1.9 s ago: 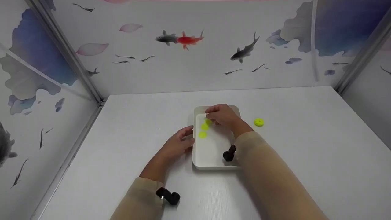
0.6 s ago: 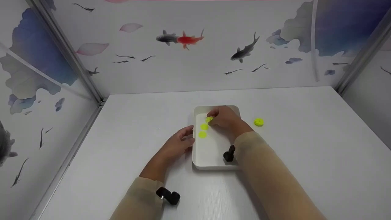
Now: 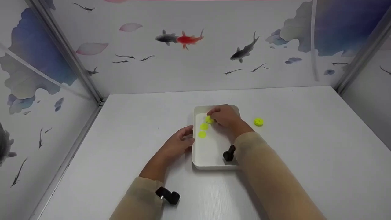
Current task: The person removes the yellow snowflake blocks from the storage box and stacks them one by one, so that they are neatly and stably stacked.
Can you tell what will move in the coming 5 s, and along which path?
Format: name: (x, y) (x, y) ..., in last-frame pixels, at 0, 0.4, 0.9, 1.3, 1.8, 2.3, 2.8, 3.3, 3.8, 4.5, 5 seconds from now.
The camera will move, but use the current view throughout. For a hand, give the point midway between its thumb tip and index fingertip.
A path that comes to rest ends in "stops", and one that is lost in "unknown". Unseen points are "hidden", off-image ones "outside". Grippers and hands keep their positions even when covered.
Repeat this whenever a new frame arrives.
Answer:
yellow snowflake block: (209, 119) (208, 117) (211, 111) (222, 108) (245, 108) (258, 112) (259, 118) stops
right hand: (213, 116) (211, 113) (215, 107) (227, 105) (249, 105) (261, 109) (263, 115) (263, 117) (263, 117) (264, 113) (246, 109)

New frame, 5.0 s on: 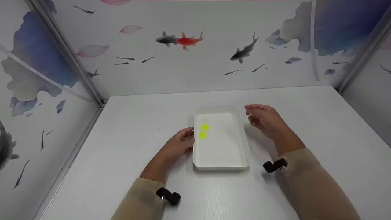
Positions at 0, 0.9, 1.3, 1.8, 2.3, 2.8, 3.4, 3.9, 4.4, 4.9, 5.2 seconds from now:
yellow snowflake block: (205, 127) (205, 127) (205, 127) (205, 127) (205, 127) (205, 127) (206, 125) (205, 123) (206, 110) (226, 103) (241, 104)
right hand: (247, 110) (216, 105) (211, 103) (207, 113) (207, 122) (209, 126) (209, 126) (208, 121) (210, 109) (230, 100) (245, 101)

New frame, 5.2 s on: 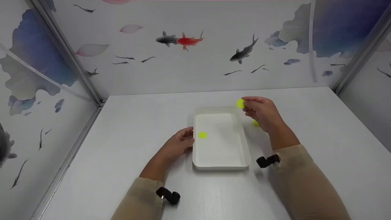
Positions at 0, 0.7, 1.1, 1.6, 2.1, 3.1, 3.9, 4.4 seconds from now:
yellow snowflake block: (241, 104) (258, 112) (259, 117) (259, 120) stops
right hand: (245, 101) (263, 109) (264, 115) (263, 117) (264, 118) (252, 111) (229, 110) (214, 105)

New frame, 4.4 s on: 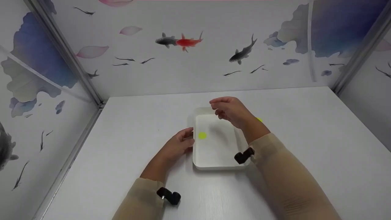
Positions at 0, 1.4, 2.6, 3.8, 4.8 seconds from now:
yellow snowflake block: (202, 136) (202, 136) (203, 136) (203, 118) (237, 107)
right hand: (213, 105) (204, 125) (207, 135) (207, 115) (242, 105)

